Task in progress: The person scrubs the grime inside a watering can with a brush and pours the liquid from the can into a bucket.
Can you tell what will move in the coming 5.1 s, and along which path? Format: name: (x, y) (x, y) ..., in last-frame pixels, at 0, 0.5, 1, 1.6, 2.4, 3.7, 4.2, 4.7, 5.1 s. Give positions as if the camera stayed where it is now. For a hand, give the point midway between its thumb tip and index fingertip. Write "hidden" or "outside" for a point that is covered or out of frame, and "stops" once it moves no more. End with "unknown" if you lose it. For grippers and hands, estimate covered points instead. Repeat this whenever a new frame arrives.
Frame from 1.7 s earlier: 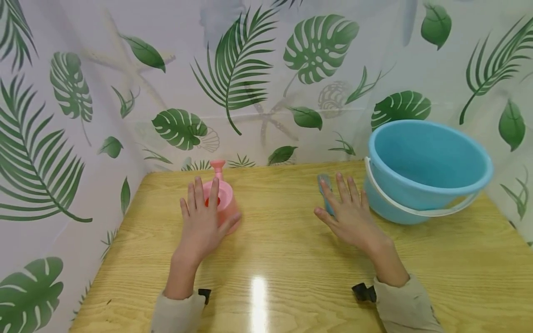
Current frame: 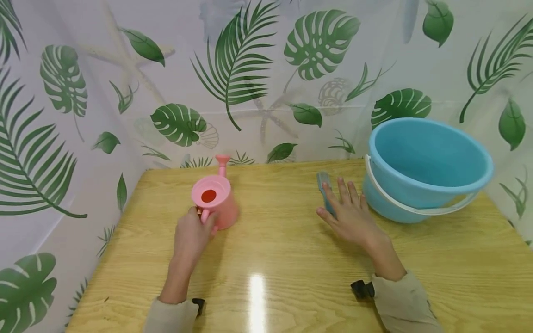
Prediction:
pink watering can: (214, 200) (214, 196) (213, 195) (216, 196) (241, 189) (239, 190) (241, 191) stops
blue scrub brush: (325, 190) (325, 190) (325, 190) (325, 190) (325, 190) (326, 191) (326, 192) (324, 189) (329, 175)
left hand: (224, 209) (220, 207) (222, 208) (224, 209) (246, 202) (243, 204) (248, 204) stops

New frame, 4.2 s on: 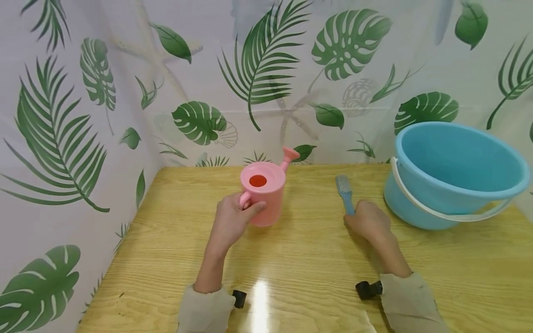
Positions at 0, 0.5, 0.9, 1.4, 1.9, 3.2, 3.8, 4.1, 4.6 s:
pink watering can: (264, 191) (266, 193) (266, 193) (269, 192) (270, 188) (278, 183) stops
blue scrub brush: (346, 195) (343, 192) (350, 178) (346, 160) (329, 167) (318, 187) stops
left hand: (269, 205) (270, 206) (272, 206) (275, 207) (277, 205) (284, 204) stops
right hand: (353, 215) (352, 210) (358, 192) (355, 183) (349, 195) (350, 188) (350, 183) (345, 184) (345, 183)

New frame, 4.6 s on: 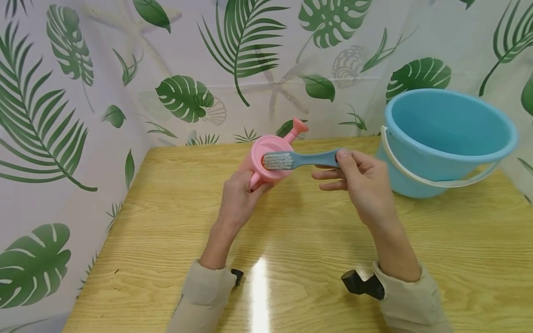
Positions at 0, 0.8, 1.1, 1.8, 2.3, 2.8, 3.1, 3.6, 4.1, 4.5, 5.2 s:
pink watering can: (271, 159) (277, 163) (279, 164) (281, 171) (280, 176) (279, 177) (281, 177) (282, 174) (285, 174) (290, 178) (290, 180)
blue scrub brush: (303, 160) (306, 165) (303, 166) (296, 172) (290, 182) (288, 194) (292, 193) (293, 186) stops
left hand: (276, 183) (278, 190) (279, 192) (277, 199) (281, 201) (277, 201) (280, 201) (281, 198) (283, 200) (293, 197) (292, 200)
right hand: (332, 156) (330, 163) (323, 167) (311, 178) (298, 184) (298, 195) (294, 199) (306, 191) (308, 187) (301, 188) (304, 184)

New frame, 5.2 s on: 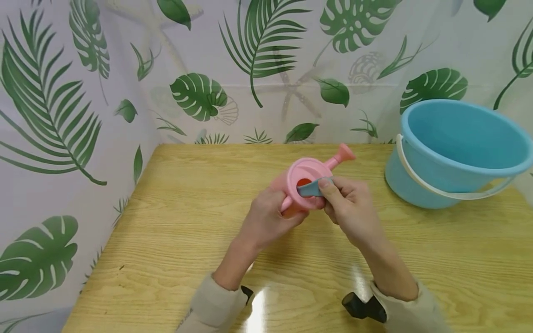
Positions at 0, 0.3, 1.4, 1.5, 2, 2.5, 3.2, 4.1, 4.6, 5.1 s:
pink watering can: (304, 183) (308, 185) (307, 179) (306, 178) (307, 178) (308, 180) (304, 181) (298, 177) stops
blue scrub brush: (310, 190) (313, 190) (317, 185) (316, 185) (312, 185) (314, 186) (312, 192) (302, 198) (303, 198) (314, 186)
left hand: (305, 204) (309, 205) (308, 202) (306, 202) (306, 203) (306, 203) (301, 204) (293, 201) stops
right hand: (321, 188) (323, 188) (328, 187) (329, 187) (321, 189) (325, 188) (322, 198) (308, 199) (309, 199) (331, 191)

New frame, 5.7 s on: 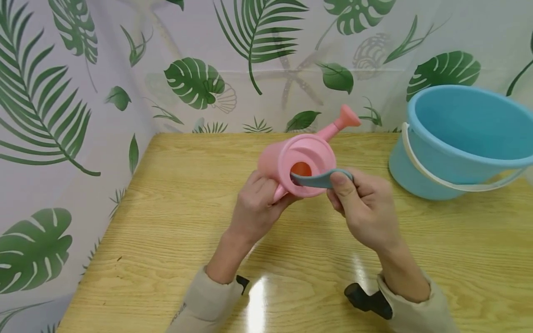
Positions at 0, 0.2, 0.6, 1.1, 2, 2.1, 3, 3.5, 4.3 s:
pink watering can: (299, 165) (302, 167) (307, 173) (302, 169) (300, 167) (304, 168) (303, 169) (303, 168) (310, 165)
blue scrub brush: (316, 180) (312, 183) (318, 189) (309, 187) (301, 198) (302, 198) (308, 206) (307, 201) (331, 177)
right hand: (333, 187) (325, 191) (322, 200) (313, 188) (304, 204) (302, 203) (310, 210) (320, 204) (344, 189)

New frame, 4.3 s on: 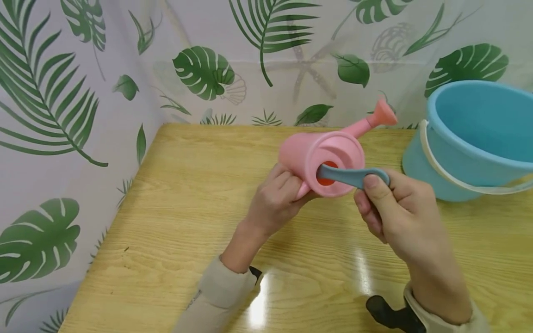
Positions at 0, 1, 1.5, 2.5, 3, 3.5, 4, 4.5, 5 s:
pink watering can: (323, 163) (327, 167) (327, 169) (334, 173) (324, 170) (327, 175) (323, 171) (326, 173) (325, 176)
blue scrub brush: (347, 177) (340, 189) (336, 193) (354, 185) (341, 183) (344, 182) (334, 187) (335, 188) (343, 188)
left hand: (315, 192) (315, 194) (315, 194) (324, 201) (317, 199) (321, 203) (320, 201) (320, 203) (317, 206)
right hand: (361, 190) (337, 190) (337, 193) (364, 189) (353, 189) (353, 186) (347, 191) (347, 194) (355, 191)

